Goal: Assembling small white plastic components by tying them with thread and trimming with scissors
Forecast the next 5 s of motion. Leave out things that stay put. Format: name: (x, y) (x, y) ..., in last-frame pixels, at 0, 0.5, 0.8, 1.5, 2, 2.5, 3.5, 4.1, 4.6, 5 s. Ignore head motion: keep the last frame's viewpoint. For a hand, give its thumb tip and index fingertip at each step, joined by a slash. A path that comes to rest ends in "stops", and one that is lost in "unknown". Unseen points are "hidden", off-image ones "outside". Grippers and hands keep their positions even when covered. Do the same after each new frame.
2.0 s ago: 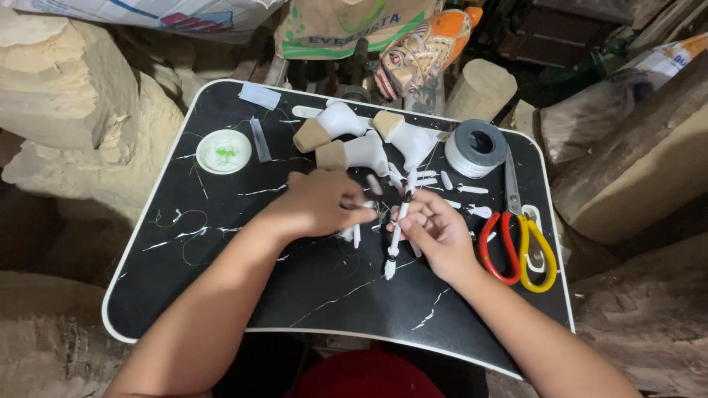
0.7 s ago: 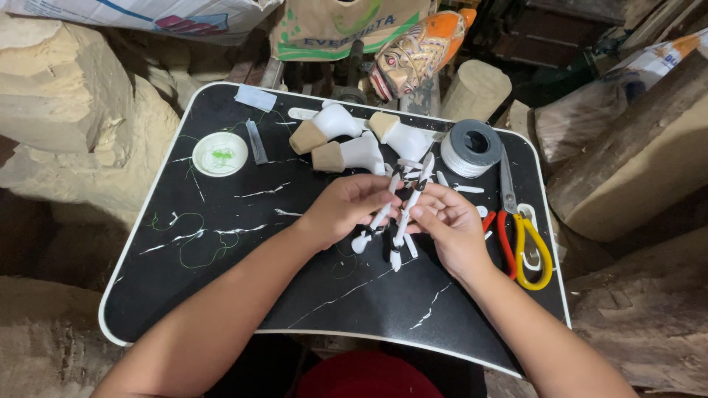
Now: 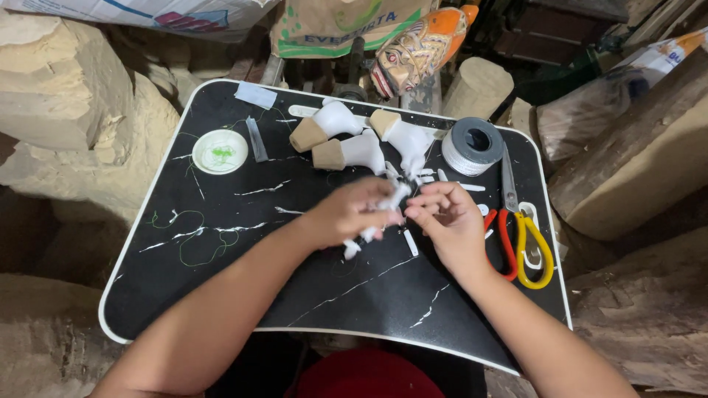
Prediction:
white jointed puppet arm piece: (384, 210) (341, 192) (309, 187) stops
white jointed puppet arm piece: (365, 231) (346, 225) (334, 221) (302, 210) stops
white jointed puppet arm piece: hidden (404, 180) (404, 180) (403, 177) (403, 182) (407, 182) (397, 191) (397, 199) (400, 202) (395, 197)
white jointed puppet arm piece: hidden hidden (439, 215) (446, 236) (448, 226) stops
left hand: (397, 218)/(404, 196) (332, 200)/(340, 192) (347, 179)/(358, 164) (366, 179)/(377, 161) (372, 180)/(375, 161) (378, 183)/(381, 162) (385, 185)/(379, 174) (390, 193)/(383, 179) (393, 194)/(393, 172) (393, 194)/(386, 169)
right hand: (406, 210)/(422, 190) (391, 241)/(379, 233) (444, 183)/(448, 174) (435, 205)/(428, 179) (428, 208)/(427, 196) (427, 198)/(429, 186) (412, 211)/(411, 198) (411, 211)/(414, 203) (403, 215)/(401, 202) (404, 217)/(406, 195)

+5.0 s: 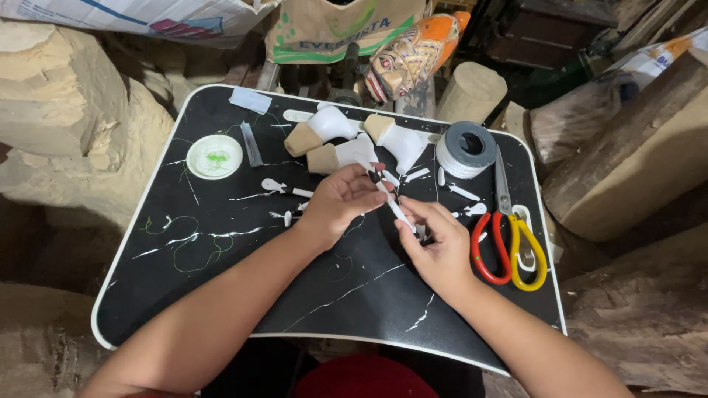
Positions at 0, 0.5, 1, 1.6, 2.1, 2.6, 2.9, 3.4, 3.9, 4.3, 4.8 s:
gray spool of white thread: (466, 149) (466, 149) (466, 149) (466, 149) (466, 149) (466, 149) (466, 149) (466, 149) (466, 149) (471, 156) (483, 139)
white jointed puppet arm piece: (391, 201) (382, 195) (363, 172) (380, 192) (384, 195) (378, 192) (370, 185) (362, 182) (361, 183) (352, 191) (344, 190)
left hand: (388, 198)/(382, 173) (388, 194)/(372, 155) (370, 178)/(362, 147) (386, 196)/(386, 171) (386, 197)/(388, 176) (382, 193)/(384, 172) (370, 181)/(378, 165) (360, 177)/(372, 159) (358, 178)/(374, 165) (354, 181)/(362, 180) (368, 178)/(345, 174)
right hand: (399, 221)/(402, 199) (386, 231)/(402, 205) (364, 291)/(361, 291) (384, 240)/(397, 206) (385, 235)/(390, 208) (448, 192)/(454, 171) (459, 198)/(452, 195) (408, 218)/(413, 217) (494, 182)/(506, 140) (470, 189)/(471, 154) (481, 177)/(487, 162)

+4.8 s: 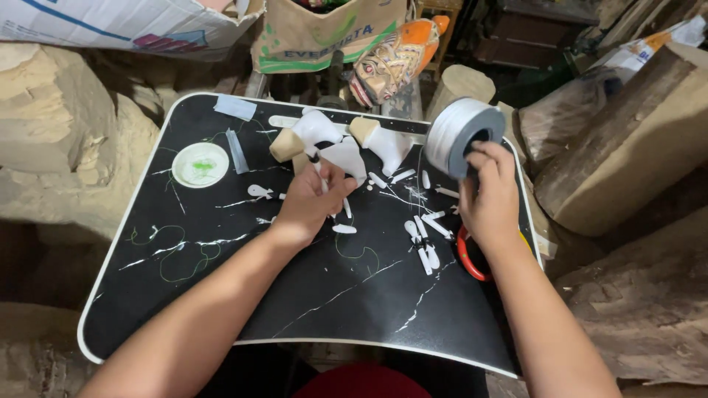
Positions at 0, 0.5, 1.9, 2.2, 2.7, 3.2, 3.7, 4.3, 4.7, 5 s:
gray spool of white thread: (464, 137) (547, 163) (518, 123) (488, 140) (458, 162) stops
scissors with red and yellow handles: (487, 232) (487, 232) (487, 232) (487, 232) (487, 232) (487, 232) (487, 232) (487, 232) (487, 217) (501, 209)
white jointed puppet arm piece: (330, 193) (356, 185) (348, 240) stops
left hand: (352, 180)/(330, 178) (355, 183)/(363, 185) (358, 194)/(361, 179) (317, 164)/(317, 149) (318, 170)/(314, 139) (310, 164)/(301, 135) (309, 160)/(301, 133) (302, 153)/(306, 147) (300, 155)/(306, 150) (294, 154)/(301, 147)
right hand: (464, 175)/(469, 159) (493, 192)/(532, 175) (485, 154)/(510, 136) (485, 173)/(489, 154) (484, 189)/(459, 160) (387, 234)/(390, 224) (418, 209)/(416, 206) (482, 237)/(507, 214) (475, 244)/(502, 199) (503, 200)/(519, 216)

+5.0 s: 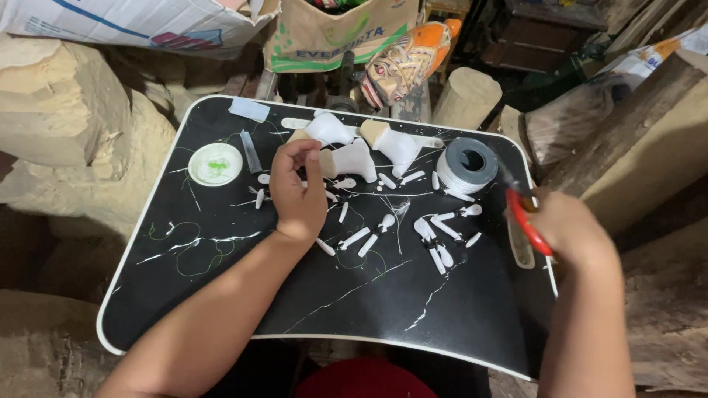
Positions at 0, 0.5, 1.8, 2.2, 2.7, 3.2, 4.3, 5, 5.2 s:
scissors with red and yellow handles: (520, 207) (501, 184) (453, 199) (450, 201) (449, 199) (495, 182) (512, 217) stops
length of white thread: hidden hidden hidden hidden (353, 143) hidden hidden (391, 250) (391, 250)
left hand: (310, 151)/(316, 144) (320, 150)/(313, 145) (308, 145)/(295, 151) (309, 144)/(296, 160) (304, 144)/(295, 157) (325, 150)/(317, 157) (400, 222)/(416, 201) (359, 205)/(346, 221) (358, 221)/(347, 228)
right hand: (512, 201)/(528, 217) (544, 171)/(469, 190) (474, 169)/(437, 229) (475, 176)/(429, 215) (474, 173)/(438, 222) (489, 176)/(465, 195) (400, 226)/(395, 198) (368, 264)/(372, 251) (380, 241)/(373, 236)

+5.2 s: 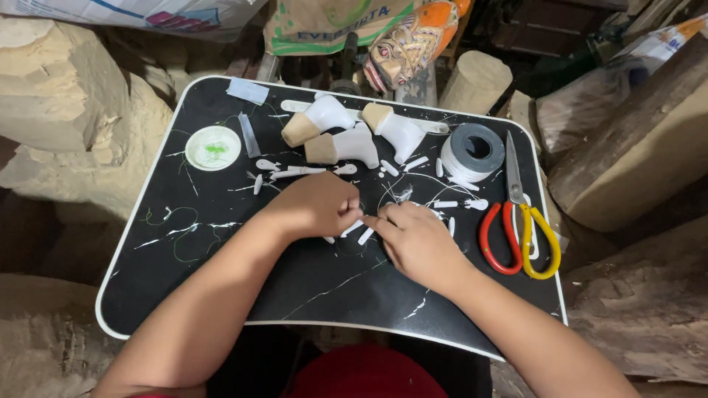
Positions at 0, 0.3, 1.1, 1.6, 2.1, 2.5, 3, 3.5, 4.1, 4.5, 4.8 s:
white jointed puppet arm piece: (357, 230) (367, 230) (397, 193) (394, 216) (392, 221) (389, 220) (392, 221) (397, 215) (395, 215) (372, 172) (368, 171)
left hand: (356, 211)/(345, 218) (360, 224)/(351, 229) (379, 184)/(383, 166) (394, 224)/(404, 206) (394, 219)/(401, 213) (397, 215)/(407, 202) (396, 218)/(403, 205) (396, 218)/(401, 194) (397, 221)/(403, 194) (375, 180)/(374, 155) (370, 173)/(368, 149)
right hand: (379, 231)/(372, 226) (375, 231)/(380, 228) (416, 208)/(431, 189) (419, 201)/(409, 196) (417, 207)/(399, 206) (414, 207)/(398, 203) (419, 207)/(405, 206) (404, 215)/(404, 201) (400, 216)/(400, 199) (404, 256)/(406, 232) (403, 294)/(406, 288)

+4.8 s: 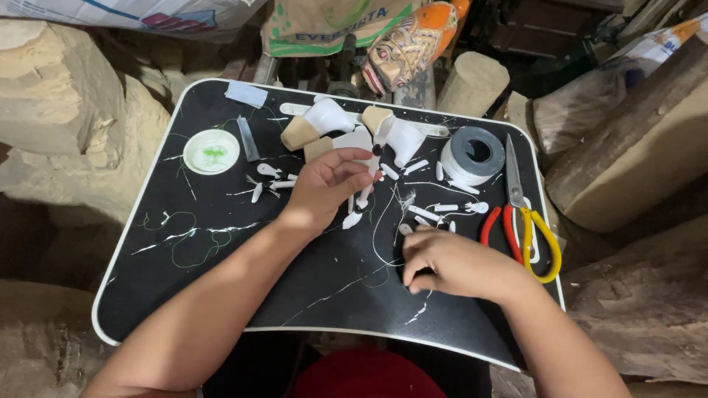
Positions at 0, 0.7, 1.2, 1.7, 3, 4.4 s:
white jointed puppet arm piece: (371, 175) (369, 169) (369, 170) (356, 157) (364, 173) (382, 191)
length of white thread: (374, 237) (374, 237) (374, 237) (374, 237) (374, 237) (388, 232)
left hand: (372, 176)/(370, 152) (372, 175)/(367, 152) (369, 174)/(367, 153) (354, 164)/(352, 143) (364, 173)/(364, 155) (383, 197)/(390, 185)
right hand: (406, 298)/(409, 292) (380, 230)/(373, 225) (417, 192)/(418, 186) (402, 203)/(403, 201) (368, 271)/(371, 275) (405, 217)/(391, 213)

